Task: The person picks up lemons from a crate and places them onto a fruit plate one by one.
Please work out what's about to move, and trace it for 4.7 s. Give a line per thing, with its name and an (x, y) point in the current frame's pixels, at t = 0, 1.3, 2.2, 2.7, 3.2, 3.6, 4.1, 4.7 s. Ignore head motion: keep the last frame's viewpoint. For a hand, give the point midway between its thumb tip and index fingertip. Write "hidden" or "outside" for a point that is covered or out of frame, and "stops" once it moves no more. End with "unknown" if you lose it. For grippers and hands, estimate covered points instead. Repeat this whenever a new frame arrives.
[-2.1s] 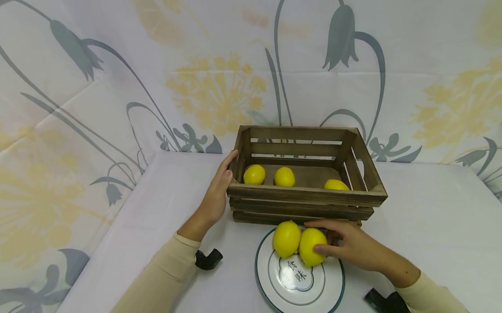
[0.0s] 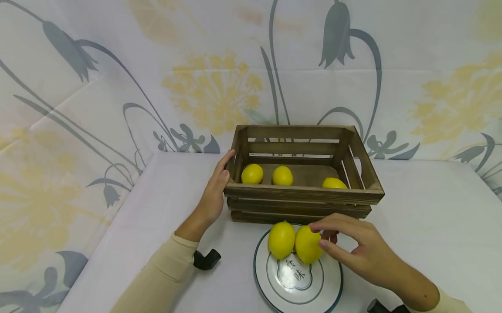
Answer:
right hand: (317, 236) (336, 183) (319, 150) (316, 151) (311, 149) (303, 149) (303, 138) (291, 139)

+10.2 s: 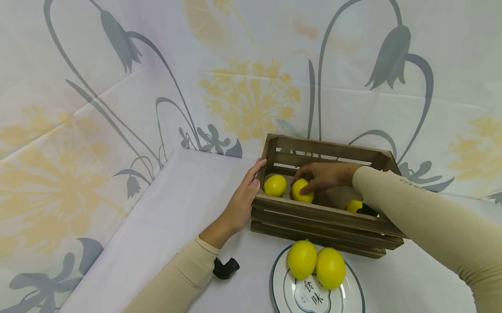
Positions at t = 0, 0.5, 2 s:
yellow lemon: (303, 191) (303, 188) (313, 167)
right hand: (298, 187) (298, 184) (307, 163)

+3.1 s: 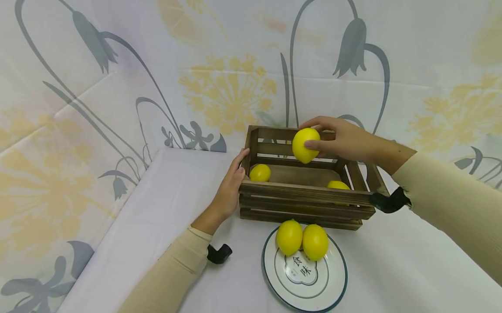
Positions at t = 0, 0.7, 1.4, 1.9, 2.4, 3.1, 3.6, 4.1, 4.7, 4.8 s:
yellow lemon: (306, 145) (311, 155) (317, 169) (318, 187) (319, 203) (314, 210) (324, 217) (328, 226) (334, 230) (334, 231)
right hand: (303, 139) (310, 147) (318, 161) (321, 179) (320, 194) (317, 201) (327, 207) (331, 216) (336, 219) (336, 220)

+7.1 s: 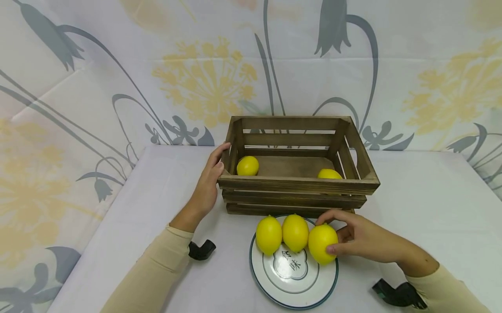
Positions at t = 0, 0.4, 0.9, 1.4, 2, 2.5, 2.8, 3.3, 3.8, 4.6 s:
yellow lemon: (323, 243) (322, 246) (321, 246) (321, 247) (320, 251) (322, 256) stops
right hand: (322, 235) (321, 237) (320, 238) (320, 238) (323, 234) (328, 227) (331, 223) (344, 206) (342, 182) (313, 149)

